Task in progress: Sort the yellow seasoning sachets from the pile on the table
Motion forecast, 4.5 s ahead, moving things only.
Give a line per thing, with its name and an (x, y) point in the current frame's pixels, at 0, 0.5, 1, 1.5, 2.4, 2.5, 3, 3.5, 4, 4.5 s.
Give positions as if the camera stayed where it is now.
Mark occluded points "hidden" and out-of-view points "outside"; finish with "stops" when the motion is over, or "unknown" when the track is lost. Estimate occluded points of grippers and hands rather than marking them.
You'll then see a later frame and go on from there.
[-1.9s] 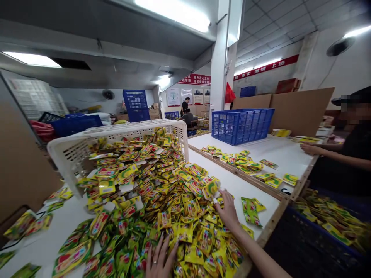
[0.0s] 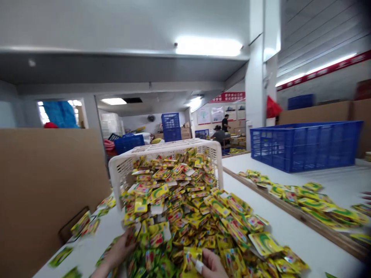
yellow-green carton with white flap: hidden hidden outside outside (235, 258) (276, 209) (309, 205) (309, 205) (309, 205) hidden
yellow seasoning sachet: (192, 260) (194, 254) (196, 248) hidden hidden hidden hidden hidden hidden hidden
green seasoning sachet: hidden hidden hidden hidden hidden hidden (166, 267) (165, 268) (158, 274) hidden
yellow seasoning sachet: hidden hidden hidden hidden hidden hidden hidden (195, 270) (171, 277) (194, 257)

